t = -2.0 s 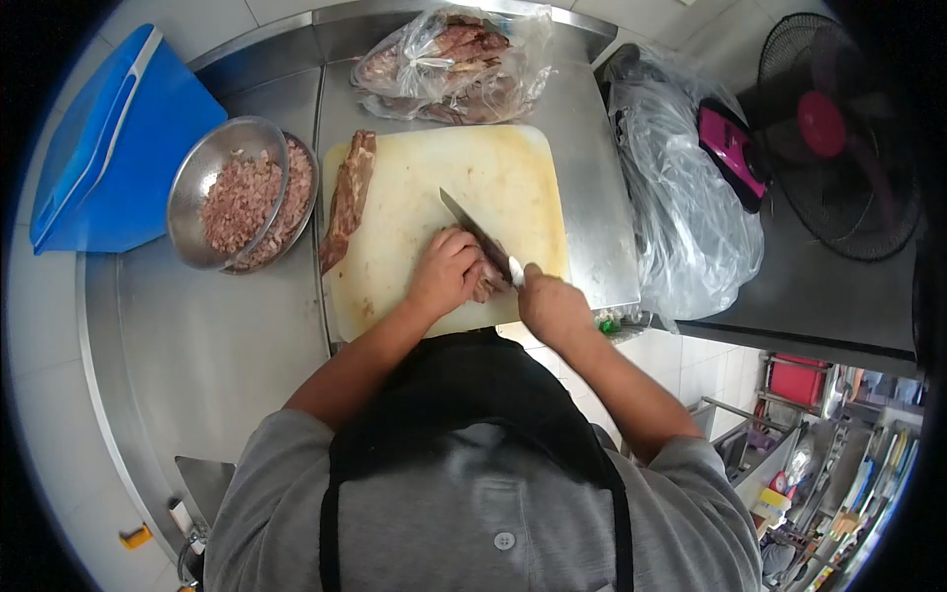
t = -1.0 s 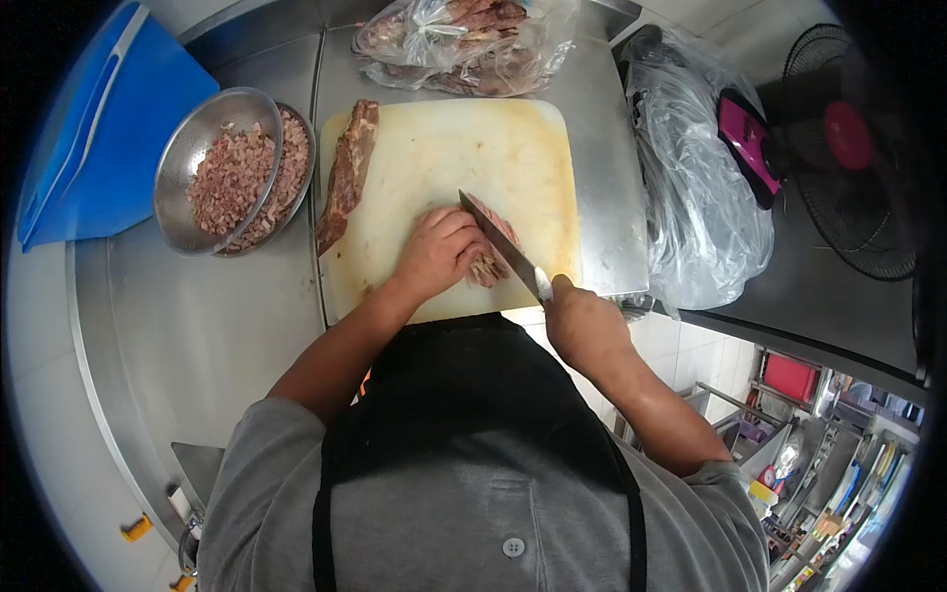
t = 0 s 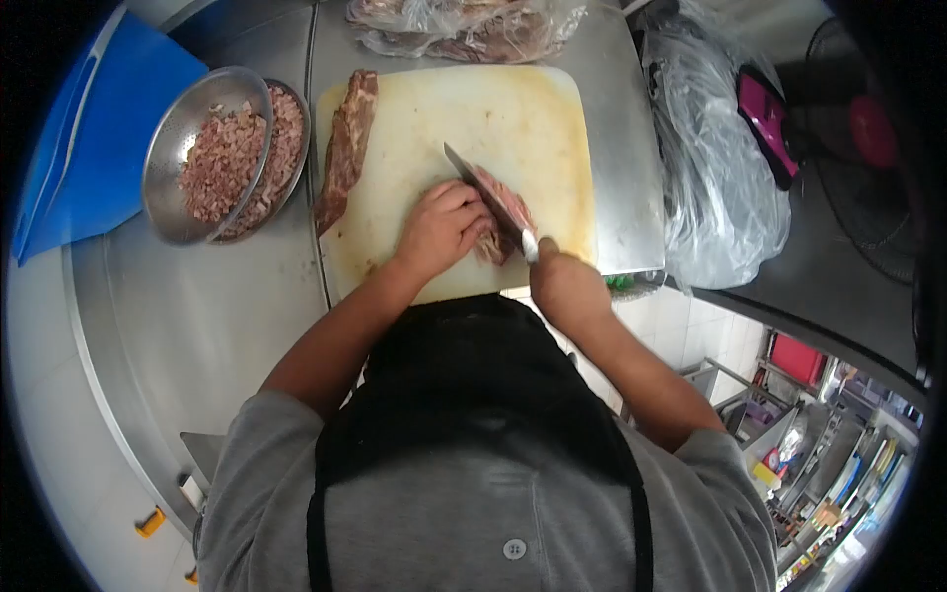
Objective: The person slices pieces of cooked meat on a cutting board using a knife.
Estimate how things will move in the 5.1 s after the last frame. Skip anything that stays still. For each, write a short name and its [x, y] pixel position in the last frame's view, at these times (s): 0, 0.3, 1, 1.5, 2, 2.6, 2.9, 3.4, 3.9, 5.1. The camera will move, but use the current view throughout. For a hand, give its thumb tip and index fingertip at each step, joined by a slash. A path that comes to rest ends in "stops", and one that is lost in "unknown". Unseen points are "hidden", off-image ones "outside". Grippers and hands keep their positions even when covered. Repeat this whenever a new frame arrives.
steel cleaver knife: [496, 206] [511, 229] [505, 233] [502, 234] [488, 212] [482, 213] [501, 226] [498, 233] [493, 216] [495, 243]
portion of pink cooked meat: [493, 226] [493, 225] [493, 224] [495, 222] [491, 219] [491, 211] stops
left hand: [482, 222]/[485, 211] [471, 222]/[479, 213] [468, 219]/[473, 212] [465, 231]/[472, 226] [465, 227]/[471, 221] [466, 238]/[472, 233] [468, 241]/[472, 235] [470, 237]/[475, 230] [468, 238]/[475, 229] [463, 242]/[472, 239]
right hand: [540, 266]/[549, 261] [564, 282]/[569, 278] [552, 289]/[563, 283] [555, 289]/[559, 282] [541, 269]/[547, 263] [523, 271]/[534, 267] [543, 287]/[557, 281] [541, 292]/[554, 288] [536, 273]/[548, 267] [544, 300]/[556, 292]

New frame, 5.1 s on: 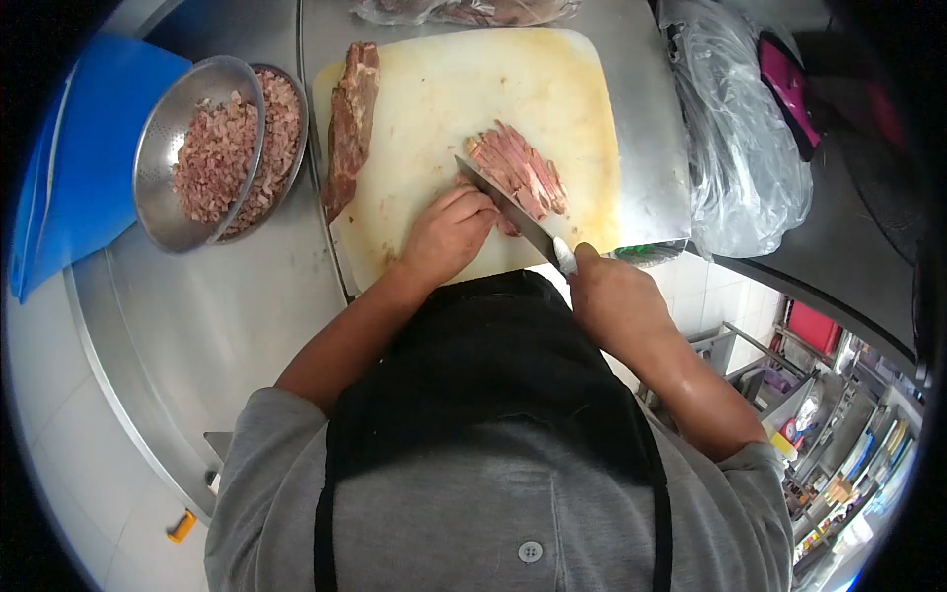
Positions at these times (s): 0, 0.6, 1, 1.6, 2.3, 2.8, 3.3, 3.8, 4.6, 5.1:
steel cleaver knife: [521, 221] [550, 197] [625, 214] [655, 217] [623, 195] [591, 181] [593, 197] [598, 194] [575, 222] [601, 211]
portion of pink cooked meat: [512, 179] [523, 186] [542, 200] [546, 202] [519, 201] [519, 217] [519, 211] [492, 214] [512, 204] [519, 211]
left hand: [486, 220]/[495, 217] [457, 188]/[460, 179] [521, 225]/[542, 165] [557, 196]/[575, 162] [542, 227]/[488, 181] [535, 223]/[496, 165] [541, 218]/[518, 177] [514, 92]/[513, 98] [525, 223]/[485, 164] [537, 218]/[531, 176]
right hand: [576, 280]/[588, 271] [606, 263]/[619, 257] [652, 282]/[664, 276] [671, 283]/[679, 273] [654, 252]/[664, 243] [622, 240]/[632, 234] [618, 258]/[630, 255] [618, 247]/[628, 245] [622, 282]/[625, 267] [629, 270]/[640, 267]

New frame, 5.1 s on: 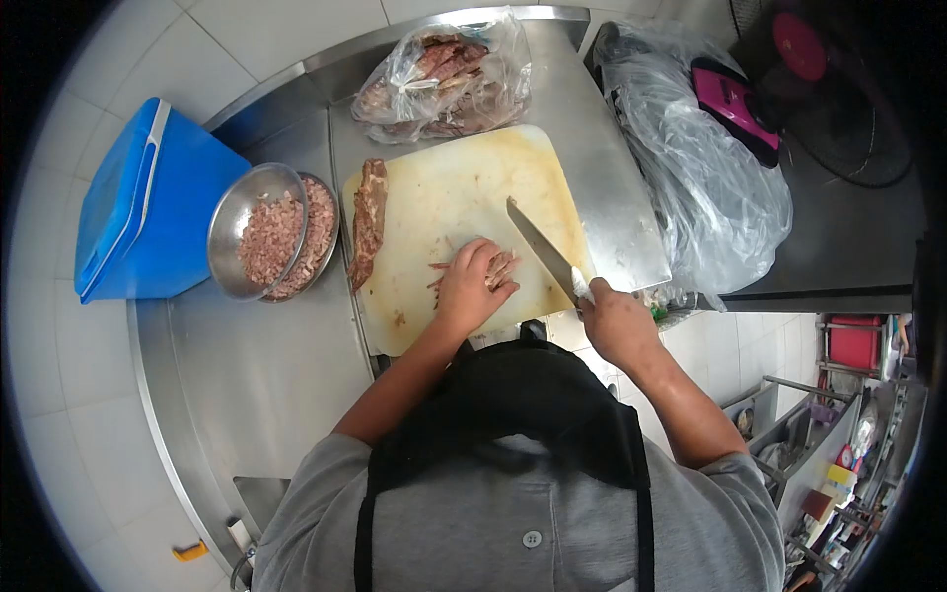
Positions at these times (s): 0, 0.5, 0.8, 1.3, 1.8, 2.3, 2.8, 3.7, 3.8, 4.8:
steel cleaver knife: [552, 259] [524, 257] [507, 255] [516, 266] [507, 261] [505, 259] [503, 264] [497, 275] [492, 278] [519, 238]
portion of pink cooked meat: [488, 271] [491, 272] [492, 272] [494, 271] [495, 274] [497, 270] [498, 266] [491, 266] [492, 268] [513, 244]
left hand: [508, 278]/[497, 245] [505, 276]/[503, 267] [502, 277]/[500, 267] [500, 279]/[496, 268] [494, 284]/[485, 255] [498, 281]/[490, 267] [492, 279]/[491, 273] [472, 279]/[471, 271] [475, 284]/[474, 274] [510, 269]/[508, 258]
right hand: [585, 303]/[598, 301] [570, 300]/[581, 297] [561, 299]/[562, 290] [572, 314]/[574, 305] [552, 296]/[559, 292] [546, 301]/[556, 294] [554, 307]/[562, 302] [555, 320]/[559, 312] [536, 315]/[539, 307] [576, 273]/[582, 268]

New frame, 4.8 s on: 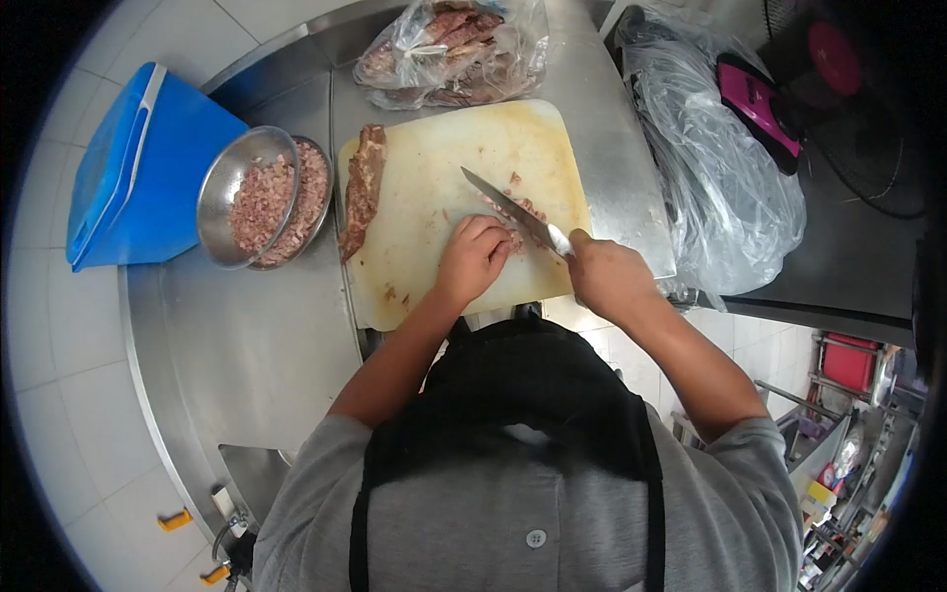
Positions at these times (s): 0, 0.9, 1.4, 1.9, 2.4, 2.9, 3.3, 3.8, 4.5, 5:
steel cleaver knife: [521, 218] [524, 239] [505, 234] [498, 231] [516, 243] [498, 242] [493, 242] [480, 227] [501, 257] [476, 240]
left hand: [509, 249]/[507, 237] [500, 244]/[501, 237] [498, 250]/[497, 241] [496, 256]/[496, 250] [493, 257]/[484, 242] [486, 256]/[487, 249] [486, 258]/[484, 249] [456, 258]/[444, 237] [486, 262]/[486, 255] [481, 263]/[480, 254]
right hand: [579, 261]/[585, 256] [577, 276]/[580, 270] [563, 279]/[560, 269] [551, 275]/[554, 265] [571, 289]/[577, 279] [556, 288]/[556, 277] [544, 283]/[550, 277] [538, 271]/[539, 258] [562, 302]/[560, 287] [534, 288]/[534, 278]

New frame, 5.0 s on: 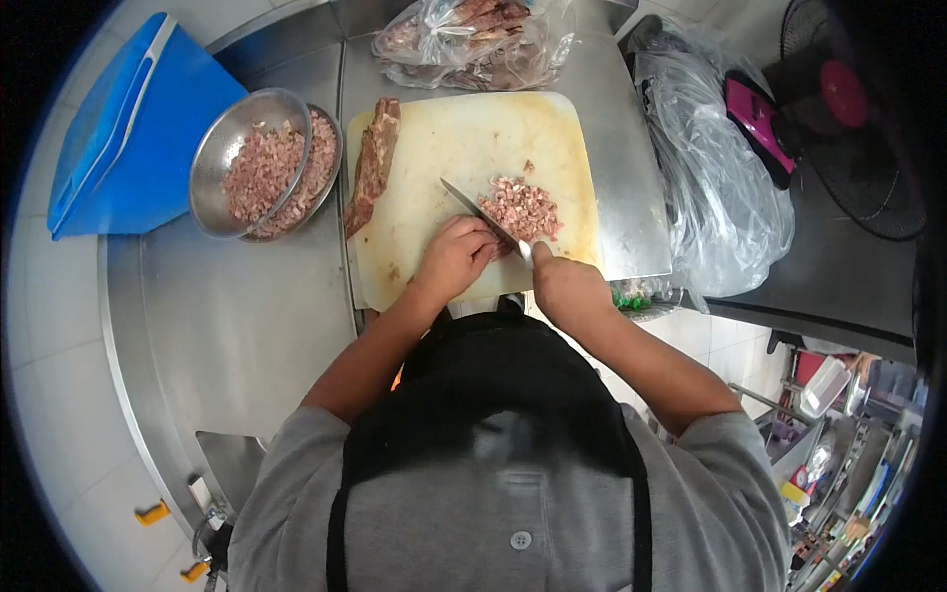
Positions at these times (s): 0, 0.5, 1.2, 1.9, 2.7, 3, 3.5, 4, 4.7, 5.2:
steel cleaver knife: [491, 223] [489, 221] [485, 226] [487, 246] [506, 222] [499, 226] [500, 234] [487, 231] [473, 234] [488, 257]
left hand: [494, 247]/[493, 238] [487, 245]/[488, 238] [477, 240]/[479, 237] [468, 255]/[470, 252] [482, 250]/[481, 243] [486, 249]/[488, 244] [479, 258]/[485, 250] [479, 258]/[483, 249] [472, 266]/[478, 258] [472, 267]/[473, 261]
right hand: [547, 275]/[547, 265] [551, 263]/[547, 249] [537, 271]/[539, 262] [538, 292]/[542, 284] [562, 266]/[561, 252] [552, 265]/[555, 256] [555, 275]/[560, 267] [542, 271]/[545, 263] [539, 279]/[534, 265] [544, 296]/[542, 285]

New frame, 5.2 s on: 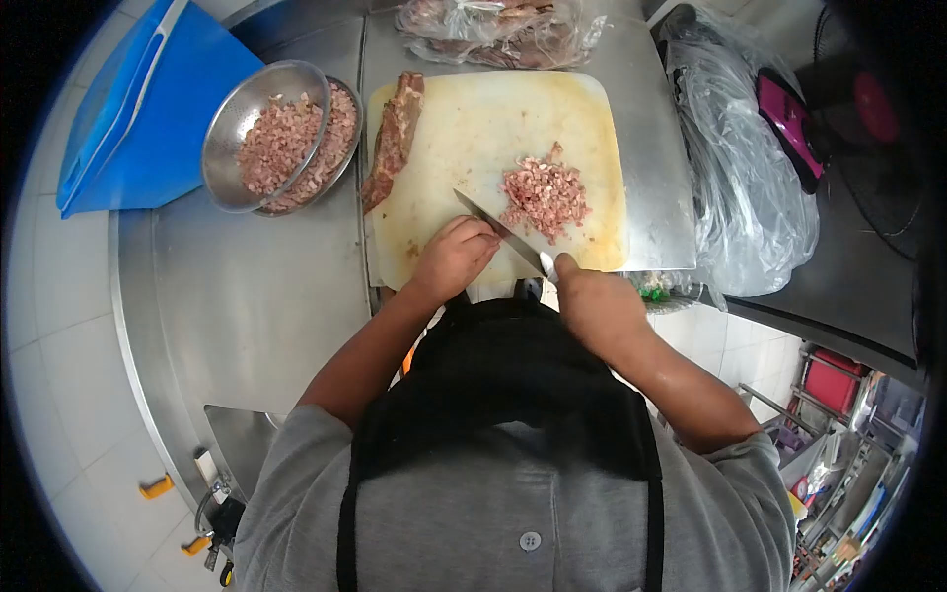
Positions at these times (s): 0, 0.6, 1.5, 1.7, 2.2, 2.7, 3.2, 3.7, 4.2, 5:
steel cleaver knife: [512, 240] [501, 235] [593, 199] [564, 226] [444, 152] [263, 86] [313, 97] [566, 208] [457, 265] [433, 87]
portion of pink cooked meat: [543, 195] [544, 196] [570, 191] [552, 211] [429, 138] [266, 143] hidden hidden hidden hidden
left hand: [494, 249]/[496, 243] [470, 257]/[475, 252] [587, 216]/[572, 152] [578, 236]/[554, 181] [450, 133]/[418, 100] [241, 134]/[244, 122] [289, 109]/[279, 74] [461, 248]/[428, 213] [420, 225]/[399, 201] [212, 111]/[204, 91]
right hand: [568, 284]/[566, 271] [560, 287]/[564, 276] [607, 235]/[609, 240] [576, 255]/[578, 245] [473, 202]/[478, 189] [298, 106]/[313, 85] [329, 114]/[338, 112] [582, 236]/[581, 241] [481, 301]/[484, 287] [458, 139]/[466, 139]

